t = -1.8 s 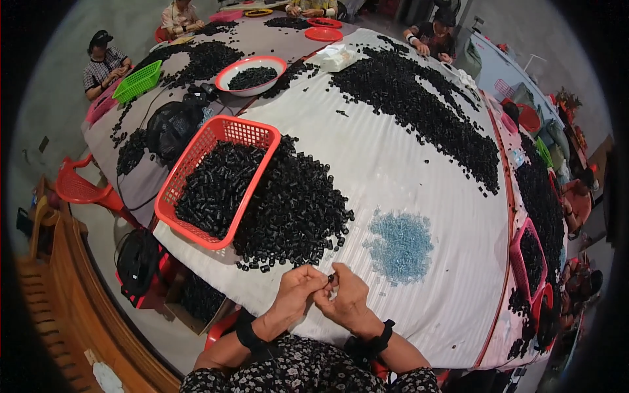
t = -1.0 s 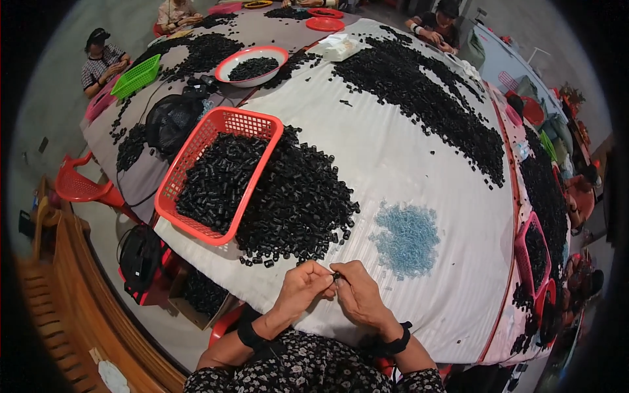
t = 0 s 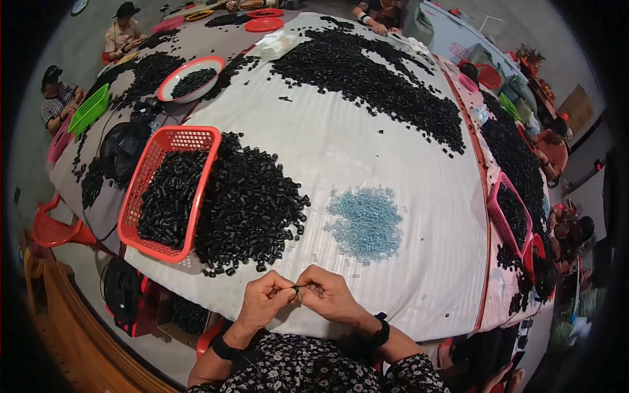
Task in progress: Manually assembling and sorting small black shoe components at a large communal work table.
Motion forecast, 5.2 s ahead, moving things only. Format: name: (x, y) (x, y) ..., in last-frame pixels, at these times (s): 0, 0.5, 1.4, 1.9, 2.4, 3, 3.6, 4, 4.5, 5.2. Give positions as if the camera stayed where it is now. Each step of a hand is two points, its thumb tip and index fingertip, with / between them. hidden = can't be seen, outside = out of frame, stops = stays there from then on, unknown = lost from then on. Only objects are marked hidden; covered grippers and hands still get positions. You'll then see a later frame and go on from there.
small black plastic shoe component: (296, 288) (295, 283) (305, 284) (306, 282) (307, 282) (310, 281) (307, 288) (306, 285) stops
left hand: (292, 289)/(290, 289) (291, 284)/(289, 286) (300, 284)/(298, 286) (307, 284)/(302, 287) (304, 283)/(301, 286) (305, 283)/(304, 286) (302, 287)/(305, 287) (302, 286)/(303, 288) (297, 282)/(300, 283) (299, 282)/(300, 284)
right hand: (300, 288)/(300, 286) (299, 284)/(299, 282) (306, 287)/(306, 284) (312, 286)/(309, 281) (310, 287)/(309, 282) (315, 284)/(312, 275) (314, 288)/(313, 286) (314, 287)/(310, 283) (306, 280)/(305, 277) (309, 283)/(306, 279)

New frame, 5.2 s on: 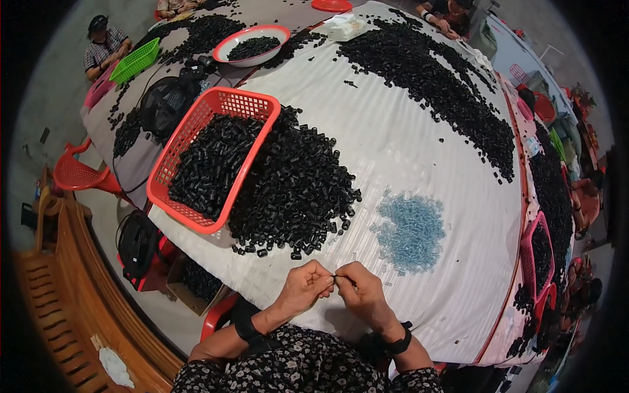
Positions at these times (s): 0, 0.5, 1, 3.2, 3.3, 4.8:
left hand: (330, 277)/(330, 279) (329, 275)/(331, 276) (333, 278)/(335, 278) (336, 283)/(340, 284) (336, 282)/(340, 284) (340, 279)/(346, 276)
right hand: (341, 281)/(338, 276) (340, 282)/(339, 270) (345, 282)/(340, 273) (330, 286)/(347, 285) (330, 286)/(347, 285) (353, 278)/(351, 271)

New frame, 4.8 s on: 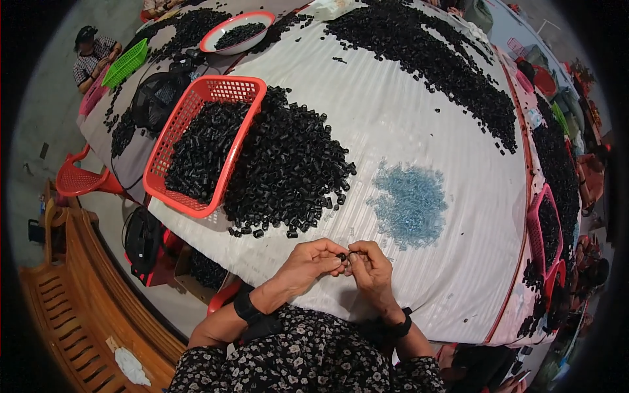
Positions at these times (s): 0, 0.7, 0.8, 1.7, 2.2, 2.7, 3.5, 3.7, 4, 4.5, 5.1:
left hand: (338, 257)/(344, 254) (340, 261)/(343, 257) (340, 261)/(344, 257) (339, 261)/(342, 259) (340, 262)/(342, 260) (340, 262)/(342, 260) (341, 263)/(342, 263) (340, 262)/(340, 262) (341, 261)/(344, 260) (342, 261)/(345, 262) (345, 261)/(347, 266)
right hand: (352, 256)/(350, 248) (353, 261)/(351, 253) (352, 261)/(351, 254) (352, 261)/(350, 257) (352, 261)/(350, 258) (352, 261)/(350, 256) (351, 264)/(350, 261) (350, 260)/(349, 257) (350, 260)/(349, 256) (343, 272)/(353, 259) (340, 268)/(353, 267)

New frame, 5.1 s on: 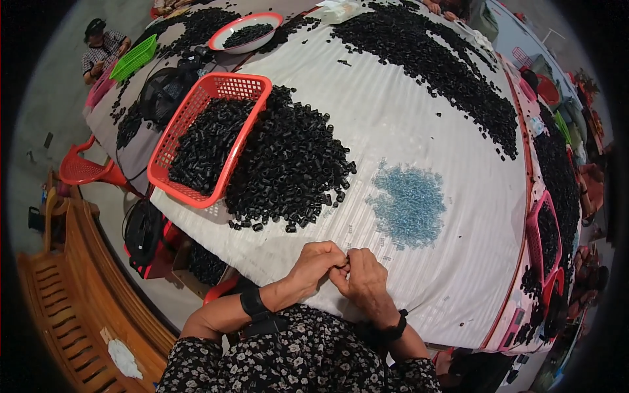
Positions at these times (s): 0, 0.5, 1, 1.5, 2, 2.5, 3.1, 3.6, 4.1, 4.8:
right hand: (337, 265)/(350, 264) (338, 266)/(351, 266) (348, 266)/(348, 254) (354, 263)/(353, 258) (354, 264)/(355, 261) (355, 263)/(354, 259) (337, 271)/(353, 258) (343, 268)/(358, 268) stops

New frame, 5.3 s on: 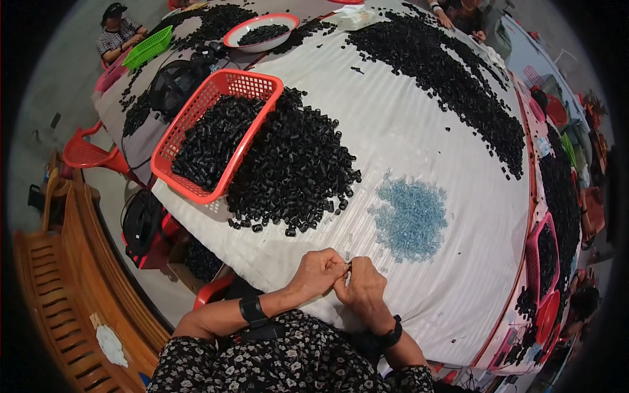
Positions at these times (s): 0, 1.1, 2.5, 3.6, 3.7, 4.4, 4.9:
right hand: (341, 271)/(353, 272) (344, 275)/(353, 272) (353, 263)/(349, 256) (356, 270)/(359, 268) (353, 270)/(355, 270) (345, 271)/(343, 265) (348, 269)/(348, 263)

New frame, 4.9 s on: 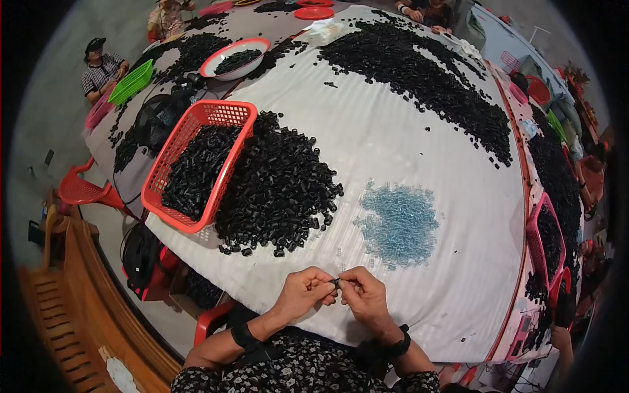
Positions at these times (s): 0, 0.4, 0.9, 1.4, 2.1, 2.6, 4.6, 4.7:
left hand: (330, 285)/(332, 282) (330, 284)/(331, 284) (331, 286)/(333, 288) (329, 285)/(332, 289) (337, 291)/(337, 295) (335, 290)/(337, 294) (338, 296)/(341, 302) (339, 296)/(341, 302)
right hand: (340, 283)/(340, 278) (338, 285)/(338, 280) (338, 287)/(338, 280) (334, 288)/(337, 281) (329, 299)/(346, 295) (333, 294)/(350, 293) (335, 299)/(354, 301) (335, 300)/(354, 301)

